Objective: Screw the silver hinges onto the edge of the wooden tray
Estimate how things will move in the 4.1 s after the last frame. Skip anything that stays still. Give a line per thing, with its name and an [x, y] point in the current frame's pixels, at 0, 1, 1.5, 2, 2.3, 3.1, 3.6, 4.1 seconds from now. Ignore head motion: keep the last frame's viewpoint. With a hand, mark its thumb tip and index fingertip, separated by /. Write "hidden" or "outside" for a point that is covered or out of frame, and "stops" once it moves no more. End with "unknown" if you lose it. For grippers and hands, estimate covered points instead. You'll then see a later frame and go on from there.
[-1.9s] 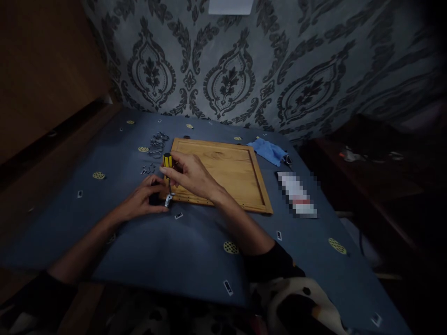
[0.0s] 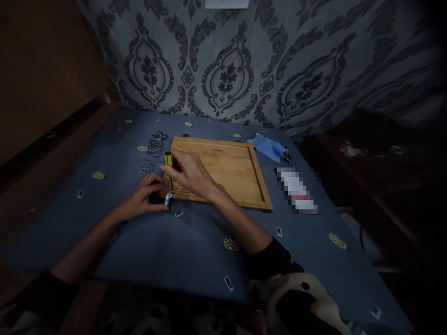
left hand: [169, 207]/[170, 193] [161, 209]/[171, 193] [159, 208]/[171, 194] [161, 208]/[171, 195] [164, 208]/[172, 195] stops

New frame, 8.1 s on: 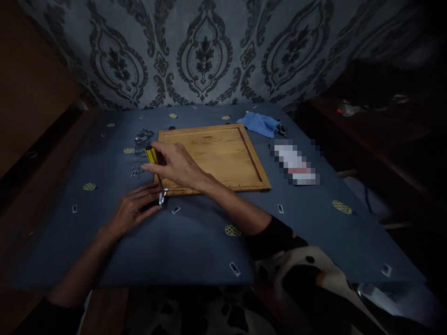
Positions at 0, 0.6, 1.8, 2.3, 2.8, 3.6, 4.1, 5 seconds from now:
right hand: [140, 164]/[157, 163] [139, 169]/[154, 167] [135, 162]/[154, 164] [137, 167]/[155, 167] [138, 171]/[153, 170] [148, 176]/[157, 174] [138, 164]/[154, 164] [143, 171]/[152, 170]

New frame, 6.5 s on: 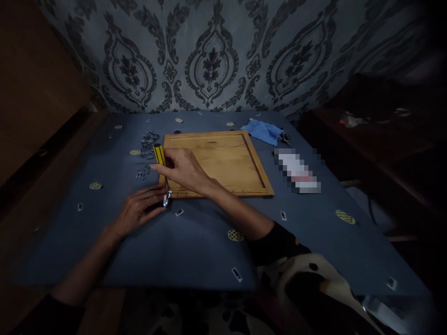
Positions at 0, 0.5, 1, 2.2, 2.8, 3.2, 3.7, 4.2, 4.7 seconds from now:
yellow and black screwdriver: [161, 162] [159, 166] [161, 165] [159, 171] [162, 166] [168, 166] [168, 169] [164, 174] [163, 175]
right hand: [149, 164]/[165, 168] [147, 169]/[162, 174] [147, 168]/[163, 172] [151, 178]/[157, 178] [150, 166]/[165, 170] [156, 169]/[169, 173] [157, 171]/[165, 174] [157, 180]/[161, 181] [148, 178]/[168, 180]

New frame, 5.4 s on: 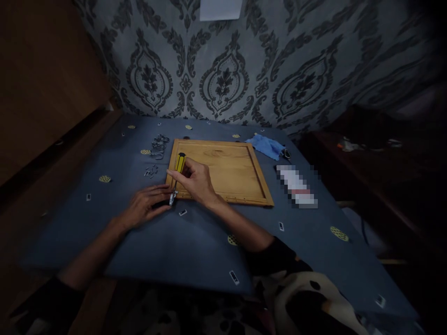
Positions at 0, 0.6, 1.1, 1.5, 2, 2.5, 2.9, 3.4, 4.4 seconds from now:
right hand: [165, 170]/[181, 175] [166, 172]/[179, 177] [164, 174]/[174, 178] [167, 172]/[173, 175] [161, 174]/[181, 179] [166, 171]/[182, 177] [165, 173]/[182, 178] [167, 173]/[172, 170] [165, 172]/[173, 174]

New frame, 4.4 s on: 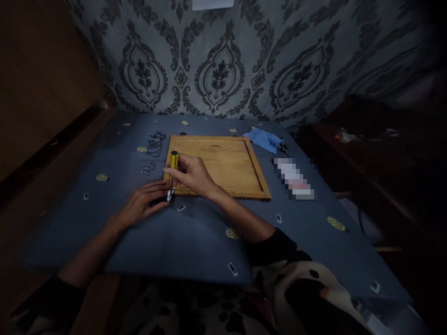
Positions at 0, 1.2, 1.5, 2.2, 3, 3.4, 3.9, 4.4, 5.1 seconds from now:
right hand: [161, 169]/[169, 171] [160, 167]/[175, 171] [162, 163]/[179, 168] [161, 169]/[174, 171] [160, 169]/[175, 172] [162, 169]/[178, 171] [162, 171]/[176, 173] stops

